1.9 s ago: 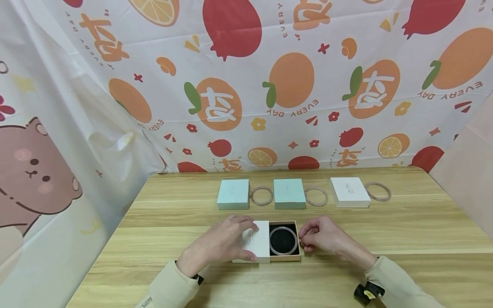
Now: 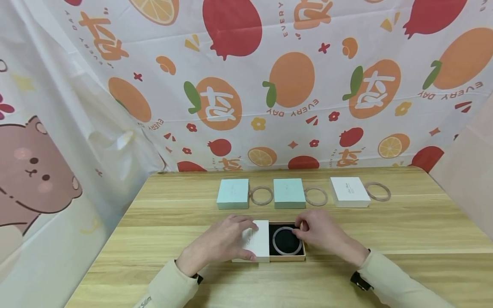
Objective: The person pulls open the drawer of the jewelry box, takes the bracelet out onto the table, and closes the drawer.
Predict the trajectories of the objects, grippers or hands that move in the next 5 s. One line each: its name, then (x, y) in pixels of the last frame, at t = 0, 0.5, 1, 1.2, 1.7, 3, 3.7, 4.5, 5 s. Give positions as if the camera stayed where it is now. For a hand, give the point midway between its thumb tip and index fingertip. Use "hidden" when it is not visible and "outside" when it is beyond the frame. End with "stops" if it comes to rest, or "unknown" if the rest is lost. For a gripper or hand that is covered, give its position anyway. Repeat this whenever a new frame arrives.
pale mauve bangle bracelet: (287, 241) (288, 241) (290, 238) (291, 239) (293, 239) (303, 237) (319, 232) (332, 232) (334, 233)
right hand: (283, 232) (284, 233) (286, 230) (288, 231) (290, 232) (302, 231) (318, 226) (330, 227) (332, 230)

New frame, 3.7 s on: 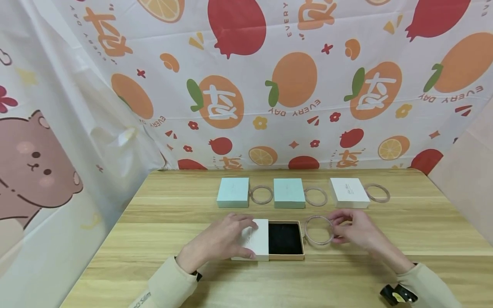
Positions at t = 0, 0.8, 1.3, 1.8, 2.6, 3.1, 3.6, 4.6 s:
pale mauve bangle bracelet: (319, 231) (331, 232) (333, 232) (333, 231) hidden hidden hidden (333, 231)
right hand: (317, 226) (330, 227) (332, 230) (331, 227) (291, 236) (289, 236) stops

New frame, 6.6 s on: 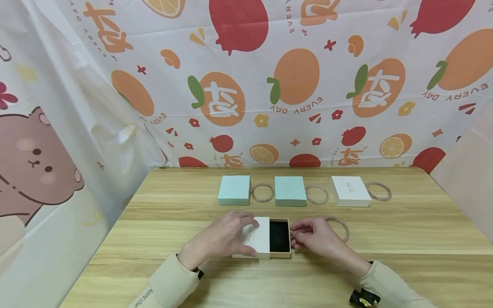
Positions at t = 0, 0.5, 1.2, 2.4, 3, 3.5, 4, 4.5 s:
right hand: (279, 234) (278, 236) (276, 236) (271, 237) (266, 236) (264, 236) (260, 236) (259, 236)

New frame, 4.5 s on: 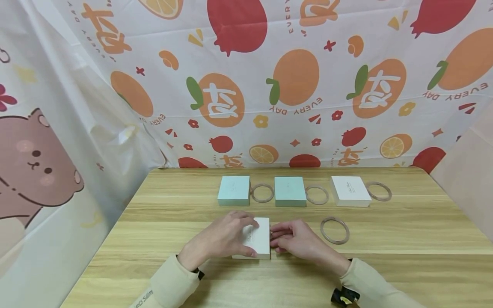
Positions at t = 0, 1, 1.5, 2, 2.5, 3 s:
white jewelry box with sliding drawer: (252, 238) (251, 238) (270, 234) (286, 229) (297, 226) (297, 226)
right hand: (259, 238) (301, 239) (320, 238) (335, 233) (342, 231) (344, 231)

